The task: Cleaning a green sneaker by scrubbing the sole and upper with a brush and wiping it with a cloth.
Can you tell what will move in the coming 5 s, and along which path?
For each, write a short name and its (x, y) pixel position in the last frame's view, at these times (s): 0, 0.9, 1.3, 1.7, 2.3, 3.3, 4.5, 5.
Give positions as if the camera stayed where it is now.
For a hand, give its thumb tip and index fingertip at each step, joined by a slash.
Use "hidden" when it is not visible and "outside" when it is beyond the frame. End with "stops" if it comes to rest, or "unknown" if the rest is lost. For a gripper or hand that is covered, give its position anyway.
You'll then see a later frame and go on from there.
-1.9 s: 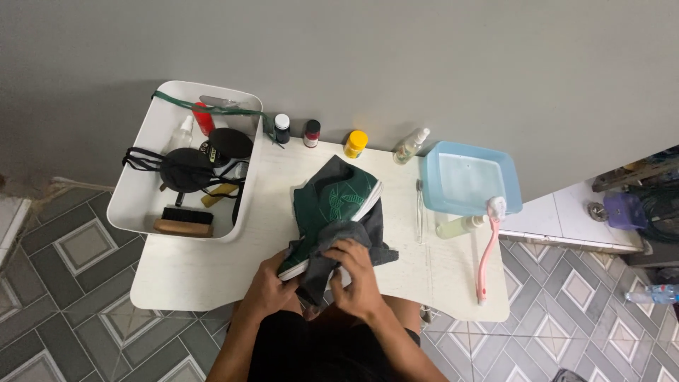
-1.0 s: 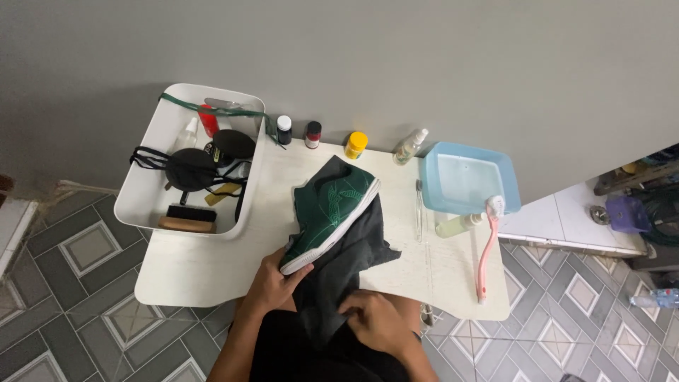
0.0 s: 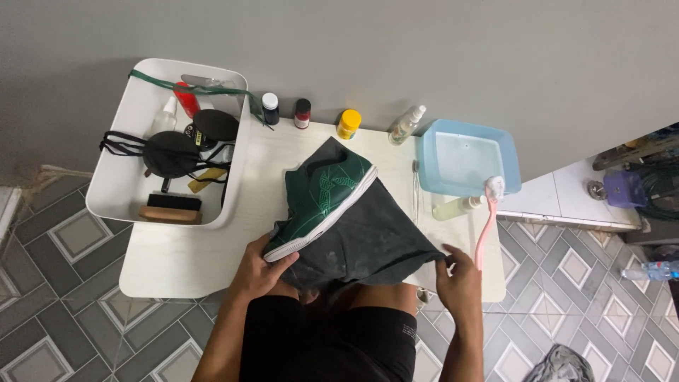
dark grey cloth: (363, 236) (328, 239) (337, 239) (370, 238) stops
pink long-handled brush: (487, 226) (487, 226) (487, 226) (487, 226) (464, 219) (496, 172) (491, 170) (491, 173)
right hand: (438, 261)/(440, 248) (341, 219)/(328, 216) (377, 236)/(369, 225) (478, 251)/(503, 240) (469, 231)/(461, 238) (512, 182)/(510, 191) (509, 179)/(493, 169) (506, 180)/(494, 172)

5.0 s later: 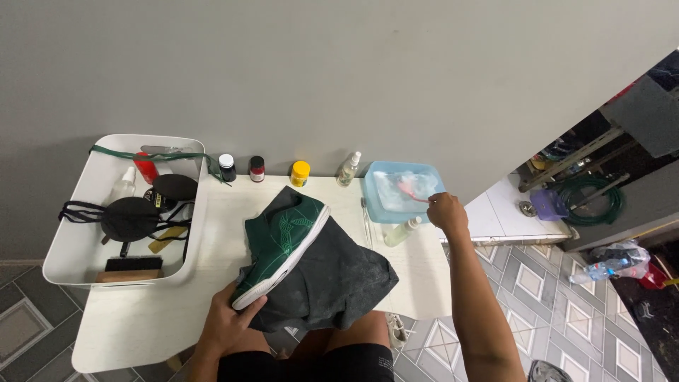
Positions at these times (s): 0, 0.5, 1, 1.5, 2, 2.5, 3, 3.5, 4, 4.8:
pink long-handled brush: (426, 202) (434, 215) (433, 222) (436, 222) (438, 223) (380, 240) (328, 258) (328, 255) (328, 257) (323, 258)
right hand: (439, 206)/(429, 200) (444, 220)/(438, 219) (439, 228)/(434, 222) (445, 231)/(440, 224) (445, 229)/(441, 228) (390, 253)/(384, 242) (332, 263)/(326, 251) (334, 260)/(329, 249) (334, 262)/(329, 250) (325, 256)/(317, 247)

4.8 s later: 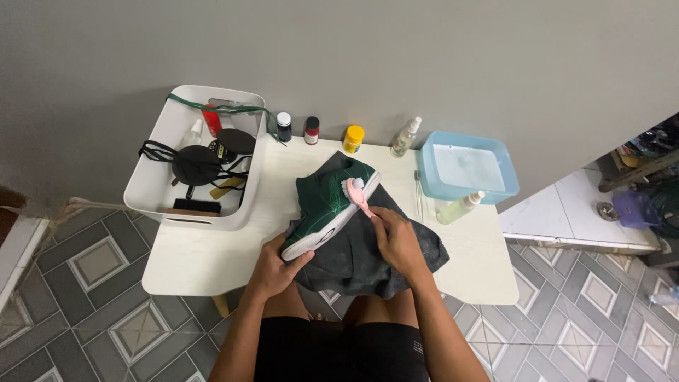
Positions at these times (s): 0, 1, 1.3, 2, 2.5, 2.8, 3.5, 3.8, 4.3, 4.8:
pink long-handled brush: (372, 216) (372, 240) (368, 241) (359, 260) (364, 251) (362, 251) (370, 241) (368, 242) (366, 243) (375, 233)
right hand: (374, 216)/(366, 207) (372, 242)/(369, 244) (370, 247)/(366, 248) (356, 261)/(356, 265) (362, 254)/(363, 257) (361, 251)/(360, 255) (369, 242)/(366, 244) (365, 243)/(362, 243) (367, 246)/(363, 248) (375, 239)/(378, 243)

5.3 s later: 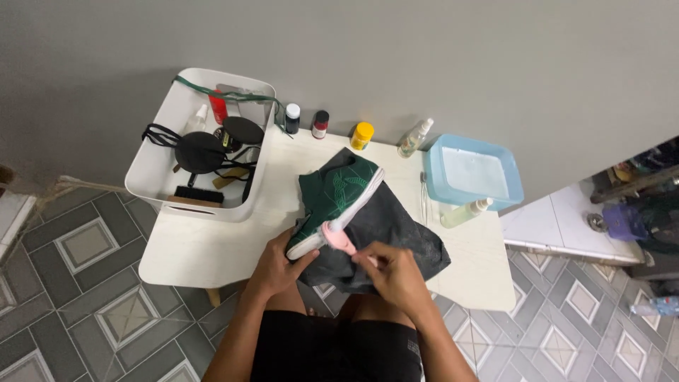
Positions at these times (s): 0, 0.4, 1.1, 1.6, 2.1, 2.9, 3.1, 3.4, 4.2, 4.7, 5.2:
pink long-handled brush: (363, 259) (379, 236) (381, 227) (364, 249) (373, 234) (373, 241) (366, 246) (364, 246) (375, 233) (366, 241) (392, 222)
right hand: (358, 262)/(357, 262) (379, 239)/(376, 240) (383, 232)/(380, 233) (359, 253)/(355, 250) (374, 237)/(368, 239) (370, 242)/(364, 240) (358, 247)/(356, 245) (363, 252)/(357, 250) (378, 239)/(373, 241) (361, 244)/(355, 244) (390, 225)/(390, 226)

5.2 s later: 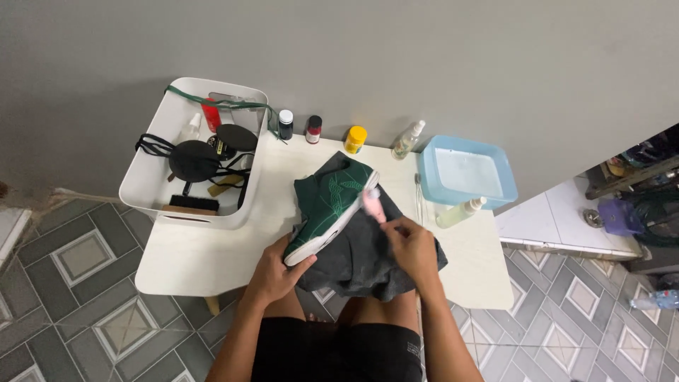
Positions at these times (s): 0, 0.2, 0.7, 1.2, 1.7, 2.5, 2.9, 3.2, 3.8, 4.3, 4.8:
dark grey cloth: (366, 241) (366, 241) (364, 242) (354, 236) (332, 238) (327, 245) (332, 247) (332, 242) (328, 238) (332, 233) (338, 236)
pink long-handled brush: (386, 226) (417, 215) stops
right hand: (385, 229)/(385, 230) (415, 219)/(415, 216) (413, 238)/(416, 223) (384, 237)/(386, 232) (358, 223)/(348, 202) (351, 243)/(328, 234) (360, 220)/(372, 219) (346, 238)/(350, 236) (352, 229)/(346, 213) (350, 238)/(337, 222) (360, 231)/(356, 208)

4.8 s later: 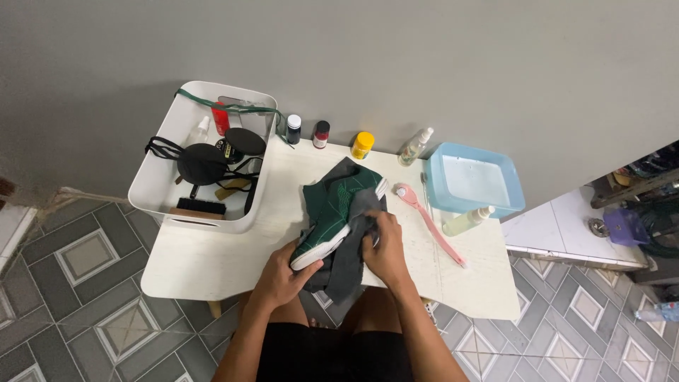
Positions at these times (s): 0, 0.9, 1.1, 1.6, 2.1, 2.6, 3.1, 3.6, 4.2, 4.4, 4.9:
dark grey cloth: (350, 244) (365, 249) (368, 248) (364, 246) (351, 246) (355, 245) (347, 231) (348, 230) (379, 250) (380, 250) (374, 251)
right hand: (369, 237)/(364, 215) (381, 254)/(374, 245) (380, 258)/(378, 244) (374, 267)/(389, 241) (357, 253)/(353, 243) (369, 243)/(364, 228) (336, 272)/(323, 264) (356, 254)/(340, 243) (455, 280)/(464, 265) (458, 285)/(468, 262) (421, 255)/(419, 241)

